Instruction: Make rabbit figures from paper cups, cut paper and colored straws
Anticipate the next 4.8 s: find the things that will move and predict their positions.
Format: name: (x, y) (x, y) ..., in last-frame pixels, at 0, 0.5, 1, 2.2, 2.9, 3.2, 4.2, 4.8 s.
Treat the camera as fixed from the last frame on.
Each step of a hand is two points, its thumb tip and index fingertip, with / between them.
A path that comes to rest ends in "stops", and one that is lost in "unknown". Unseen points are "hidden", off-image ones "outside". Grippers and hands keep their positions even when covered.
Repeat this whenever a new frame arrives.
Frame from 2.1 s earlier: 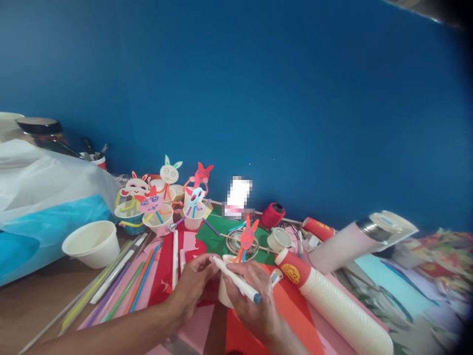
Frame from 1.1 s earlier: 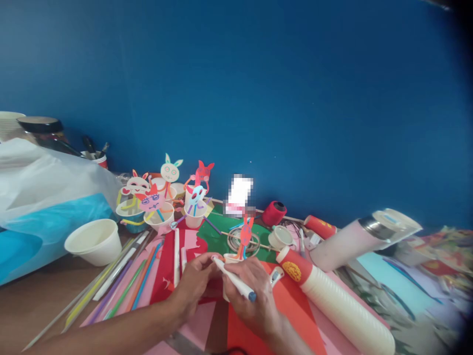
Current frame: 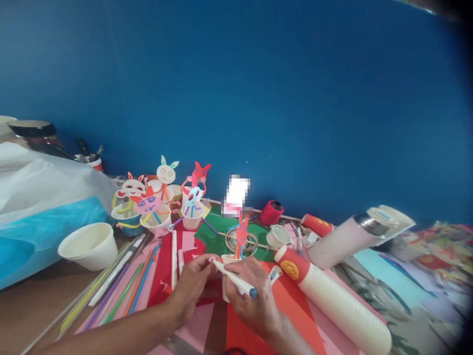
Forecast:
paper cup figure with red-orange rabbit head and straw arms: (234, 268) (233, 269) (232, 271) (219, 231) (230, 244) (229, 243) (215, 231) (211, 224)
white marker with blue ends: (236, 279) (237, 278) (241, 278) (259, 249) (250, 269) (247, 265) (245, 255) (237, 247)
left hand: (220, 260)/(221, 262) (219, 259)/(222, 262) (220, 260)/(222, 262) (201, 225)/(203, 223) (212, 238)/(216, 234) (219, 245)/(228, 238) (213, 240)/(217, 231) (207, 235)/(212, 228)
right hand: (229, 276)/(224, 273) (231, 275)/(225, 270) (234, 274)/(229, 270) (255, 254)/(255, 237) (241, 267)/(238, 244) (237, 264)/(237, 243) (244, 262)/(240, 249) (244, 258)/(238, 247)

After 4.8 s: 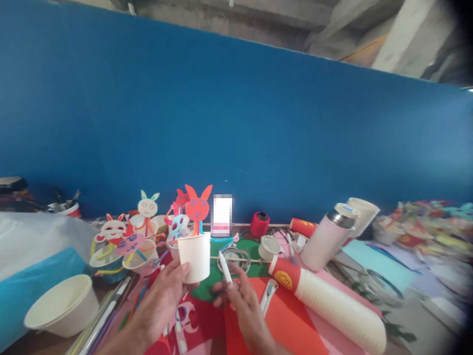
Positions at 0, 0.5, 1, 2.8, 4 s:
paper cup figure with red-orange rabbit head and straw arms: (194, 252) (216, 289) (185, 262) (200, 299) (211, 288)
white marker with blue ends: (225, 270) hidden hidden (239, 267) (242, 257)
left hand: (191, 264)/(197, 255) (210, 305)/(215, 273) (172, 273)/(186, 250) (188, 295)/(204, 299) (197, 297)/(210, 276)
right hand: (232, 280)/(227, 269) (221, 289)/(207, 296) (257, 255)/(252, 259) (246, 262)/(242, 259) (247, 254)/(241, 251)

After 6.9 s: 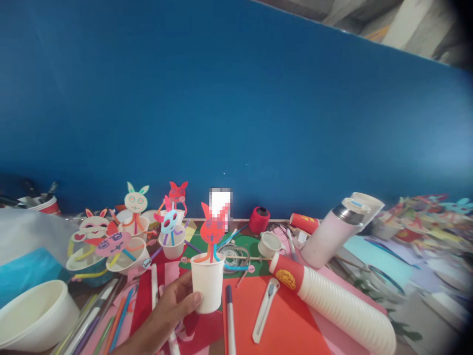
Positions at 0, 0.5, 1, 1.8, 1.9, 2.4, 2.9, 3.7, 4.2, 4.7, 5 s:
paper cup figure with red-orange rabbit head and straw arms: (208, 278) (205, 281) (200, 286) (201, 279) (201, 279) (204, 285) (204, 288) (213, 288) (215, 276) (217, 274) (219, 275)
left hand: (203, 292)/(212, 273) (200, 295)/(212, 275) (197, 304)/(208, 277) (199, 294)/(207, 269) (199, 295)/(210, 270) (200, 300)/(210, 270) (199, 306)/(211, 276) (197, 317)/(210, 277) (184, 275)/(187, 273) (172, 262)/(179, 257) (165, 256)/(172, 255)

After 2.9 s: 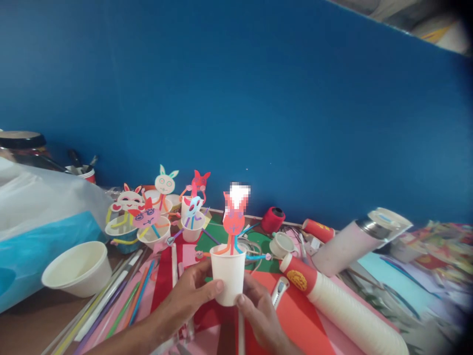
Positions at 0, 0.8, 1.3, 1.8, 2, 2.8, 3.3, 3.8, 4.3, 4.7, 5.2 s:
paper cup figure with red-orange rabbit head and straw arms: (228, 270) (236, 271) (237, 262) (238, 261) (239, 262) (241, 259) (238, 260) (245, 255) (245, 256) (236, 260) (212, 258)
left hand: (226, 284)/(233, 261) (225, 293)/(234, 262) (207, 256)/(210, 255) (196, 243)/(202, 240) (190, 236)/(196, 237) (186, 290)/(188, 291) (190, 293)/(191, 293) (221, 286)/(225, 269) (212, 277)/(219, 287) (227, 288)/(231, 261) (221, 272)/(220, 261)
right hand: (240, 298)/(228, 273) (244, 303)/(235, 272) (250, 283)/(236, 263) (250, 285)/(237, 266) (249, 285)/(239, 263) (248, 284)/(239, 265) (252, 285)/(241, 261) (255, 283)/(246, 255) (253, 279)/(246, 256) (243, 289)/(241, 260) (238, 287)/(234, 275)

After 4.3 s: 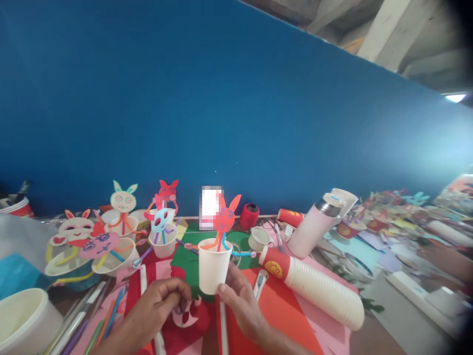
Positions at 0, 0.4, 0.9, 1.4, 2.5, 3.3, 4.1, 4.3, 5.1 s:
paper cup figure with red-orange rabbit head and straw arms: (214, 262) (206, 268) (181, 273) (177, 272) (156, 266) (135, 256) (142, 271) (149, 268) (153, 274)
curved pink paper scrap: (188, 314) (188, 314) (188, 314) (188, 314) (189, 262) (185, 260) (179, 296) stops
left hand: (184, 292)/(191, 301) (197, 301)/(202, 270) (190, 286)/(192, 272) (176, 285)/(179, 282) (148, 275)/(166, 267) (126, 269)/(156, 242) (145, 291)/(154, 253) (151, 287)/(157, 252) unknown
right hand: (222, 285)/(216, 262) (214, 297)/(212, 266) (211, 295)/(208, 284) (219, 297)/(230, 301) (210, 262)/(206, 269) (196, 251)/(202, 259) (195, 274)/(195, 278) (196, 268)/(199, 276) (158, 320)/(169, 274)

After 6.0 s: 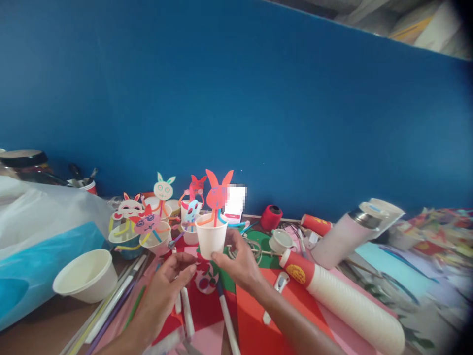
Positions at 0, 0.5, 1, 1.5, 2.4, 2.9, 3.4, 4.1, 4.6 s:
paper cup figure with red-orange rabbit head and straw arms: (211, 234) (271, 199) (225, 230) (201, 251) (247, 227) (261, 222) (261, 225) stops
left hand: (198, 263)/(194, 260) (203, 270)/(199, 297) (203, 270)/(201, 255) (203, 269)/(202, 255) unknown
right hand: (216, 254)/(219, 237) (269, 211)/(271, 204) (231, 249)/(230, 230) (212, 285)/(212, 264) (261, 229)/(255, 230) (268, 223)/(268, 224) (270, 225)/(270, 225) stops

